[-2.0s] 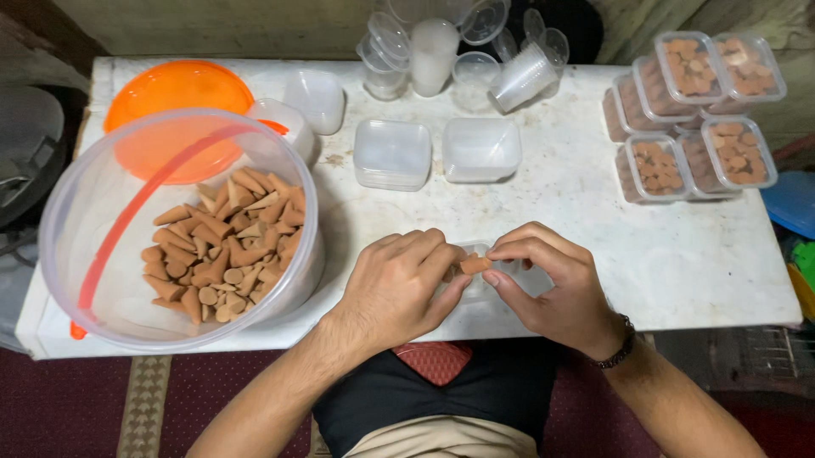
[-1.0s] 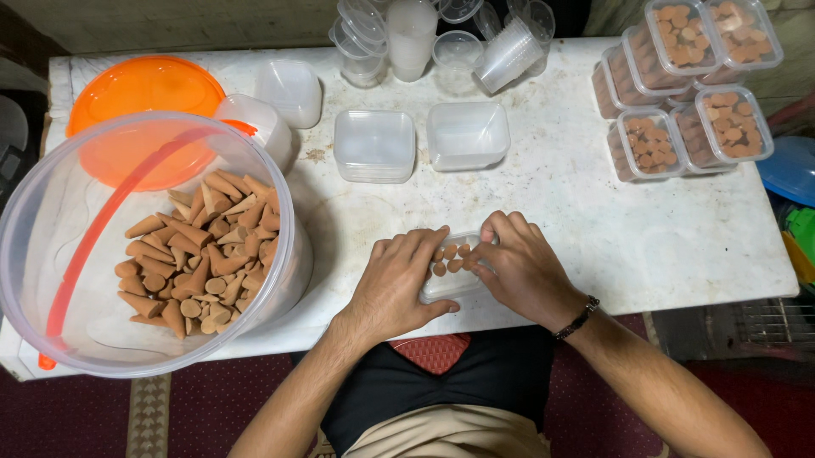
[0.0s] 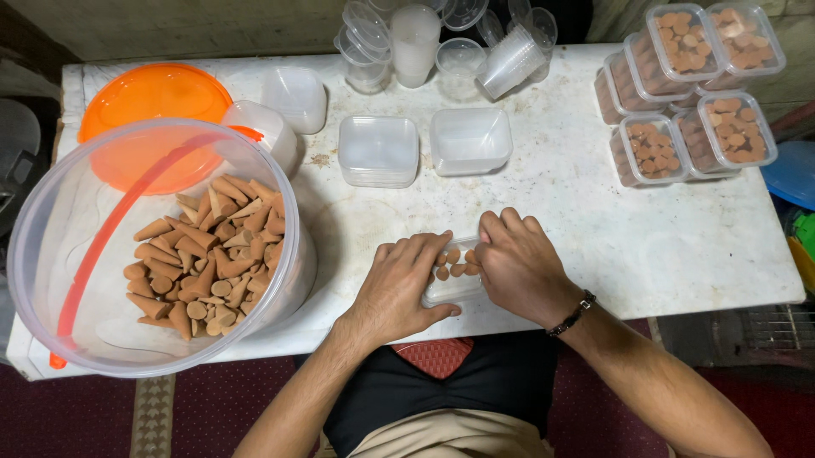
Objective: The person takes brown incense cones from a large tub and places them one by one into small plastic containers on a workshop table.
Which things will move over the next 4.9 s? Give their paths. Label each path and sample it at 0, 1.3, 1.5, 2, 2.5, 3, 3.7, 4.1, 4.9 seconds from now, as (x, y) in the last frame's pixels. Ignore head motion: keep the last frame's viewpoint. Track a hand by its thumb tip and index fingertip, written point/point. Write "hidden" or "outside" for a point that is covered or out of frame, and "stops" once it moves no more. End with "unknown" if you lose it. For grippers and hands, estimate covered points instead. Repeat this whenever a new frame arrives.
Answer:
left hand: (448, 313)/(450, 238) (448, 312)/(452, 238) (448, 313)/(452, 237) (448, 313)/(452, 238) (448, 313)/(452, 238) (447, 313)/(453, 238) (452, 318)/(449, 238) (333, 330)/(324, 258) (165, 249)/(177, 244)
right hand: (489, 266)/(490, 268) (483, 257)/(486, 259) (477, 255)/(483, 256) (485, 255)/(490, 250) (485, 255)/(488, 255) (476, 252)/(487, 256) (490, 248)/(489, 240) (357, 241)/(347, 233) (198, 241)/(190, 237)

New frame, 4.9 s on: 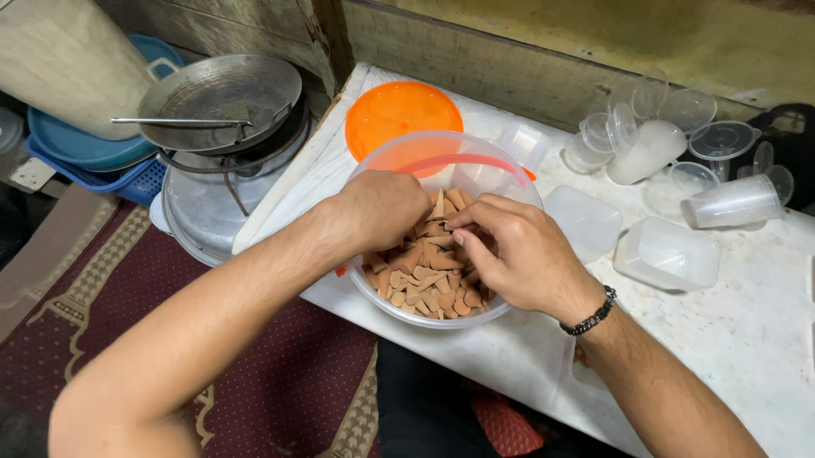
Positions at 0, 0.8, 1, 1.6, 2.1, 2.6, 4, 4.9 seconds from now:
brown incense cone: hidden hidden hidden hidden hidden (705, 381) (583, 368) (605, 371)
left hand: (398, 222)/(404, 222) (415, 207)/(412, 213) (413, 206)/(410, 211) (414, 208)/(409, 212) (459, 234)/(453, 229) (687, 379)/(668, 354) (572, 380)/(601, 316) (587, 399)/(616, 333)
right hand: (464, 234)/(455, 228) (464, 237)/(456, 225) (464, 238)/(457, 226) (464, 237)/(457, 227) (555, 236)/(553, 224) (723, 390)/(726, 382) (594, 366)/(596, 381) (667, 369)/(630, 348)

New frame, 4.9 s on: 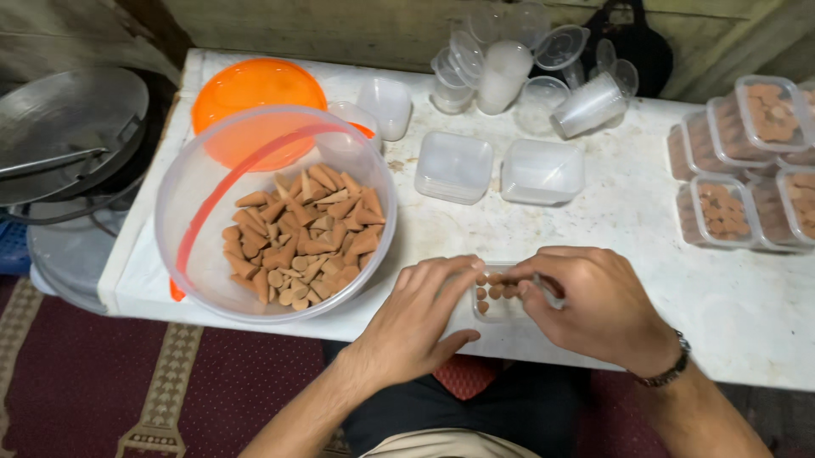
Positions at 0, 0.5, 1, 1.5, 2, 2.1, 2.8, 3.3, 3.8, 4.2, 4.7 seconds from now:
brown incense cone: hidden hidden hidden hidden hidden hidden hidden hidden hidden (511, 300) (533, 287)
left hand: (476, 336)/(482, 268) (232, 254)/(232, 261) (264, 260)/(264, 254) (240, 229)/(247, 222) (249, 224)/(250, 219) (252, 226)/(252, 219) (259, 221)/(264, 218) (261, 221)/(263, 219) (255, 215)/(240, 209) (510, 303)/(498, 295) (525, 290)/(525, 282)
right hand: (533, 286)/(502, 277) (319, 203)/(309, 202) (311, 197)/(286, 179) (312, 199)/(287, 178) (310, 201)/(289, 180) (310, 201)/(289, 180) (309, 205)/(288, 181) (309, 208)/(289, 183) (337, 193)/(318, 157) (536, 307)/(524, 291) (541, 297)/(539, 288)

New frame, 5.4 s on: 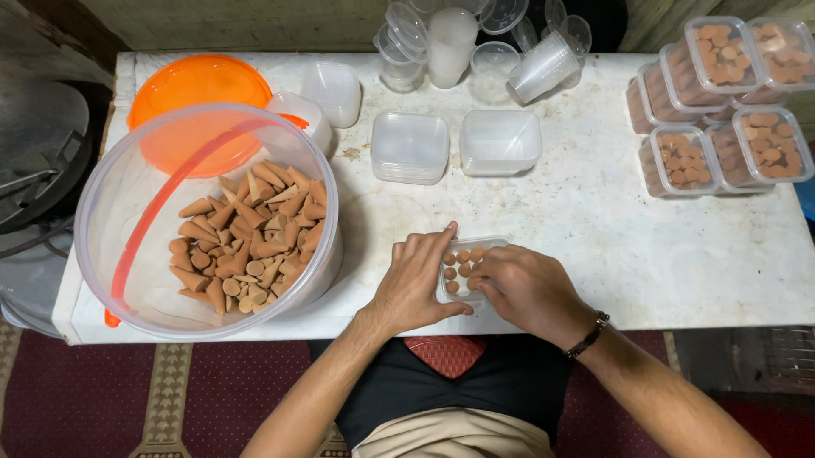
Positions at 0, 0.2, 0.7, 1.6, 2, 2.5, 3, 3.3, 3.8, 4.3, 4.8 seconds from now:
small clear plastic container: (470, 270) (470, 271) (470, 271) (471, 270) (470, 269) (475, 270) (459, 285) stops
left hand: (463, 310)/(455, 224) (464, 307)/(455, 224) (462, 305)/(456, 226) (466, 303)/(456, 225) (468, 302)/(456, 227) (467, 305)/(455, 224) (433, 379)/(407, 281) (149, 270)/(125, 216) (217, 260)/(207, 243) (200, 222)/(201, 216) (229, 202)/(226, 201)
right hand: (475, 285)/(475, 281) (476, 289)/(473, 287) (474, 288)/(471, 286) (476, 283)/(475, 289) (477, 285)/(473, 290) (510, 257)/(504, 257) (431, 225)/(424, 217) (244, 229)/(230, 220) (229, 191)/(207, 181) (236, 187)/(213, 161) (236, 187)/(212, 160)

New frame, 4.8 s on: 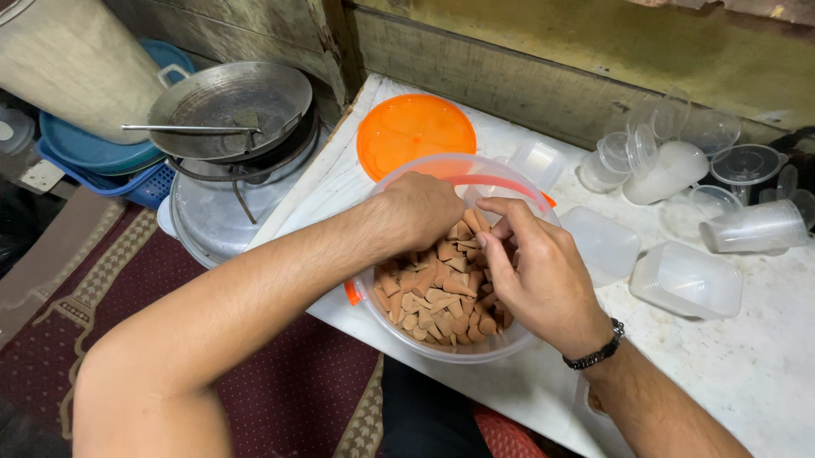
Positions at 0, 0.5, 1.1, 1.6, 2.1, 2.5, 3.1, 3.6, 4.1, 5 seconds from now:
brown incense cone: hidden hidden hidden (477, 246) (483, 215) (490, 209) (486, 211) (486, 211) (509, 197) (793, 389)
left hand: (430, 229)/(427, 227) (463, 238)/(454, 221) (460, 237)/(451, 227) (440, 249)/(432, 242) (448, 257)/(431, 245) (486, 288)/(476, 270) (484, 280)/(474, 272) (479, 275)/(467, 274) (461, 265)/(452, 261) (687, 417)/(687, 407)
right hand: (489, 236)/(480, 207) (503, 225)/(500, 194) (501, 225)/(497, 195) (481, 255)/(471, 229) (499, 227)/(498, 216) (504, 220)/(505, 209) (500, 220)/(503, 211) (501, 222)/(502, 209) (520, 212)/(524, 200) (797, 411)/(807, 399)

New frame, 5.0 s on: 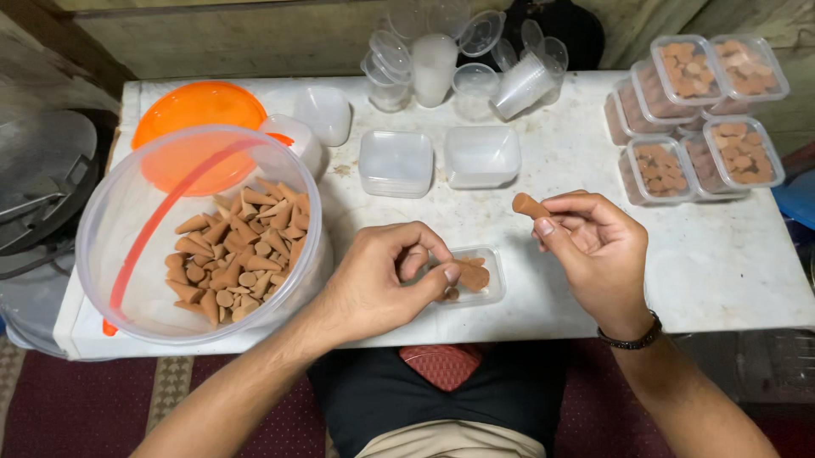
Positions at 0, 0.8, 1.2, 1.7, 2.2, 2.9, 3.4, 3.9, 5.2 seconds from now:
brown incense cone: (530, 206) (500, 273) (486, 286) (481, 286) (483, 286) hidden hidden hidden hidden
left hand: (446, 272)/(445, 264) (471, 286)/(471, 272) (470, 290)/(467, 277) (469, 287)/(463, 282) (454, 286)/(449, 282) (452, 278)/(442, 281) (463, 273)/(459, 274) (458, 270)/(454, 269) (185, 226)/(192, 214)
right hand: (542, 222)/(546, 209) (515, 276)/(507, 268) (498, 283)/(507, 290) (492, 284)/(501, 288) (506, 273)/(507, 269) (480, 284)/(485, 289) (485, 284)/(493, 288) (484, 285)/(489, 285) (252, 219)/(251, 211)

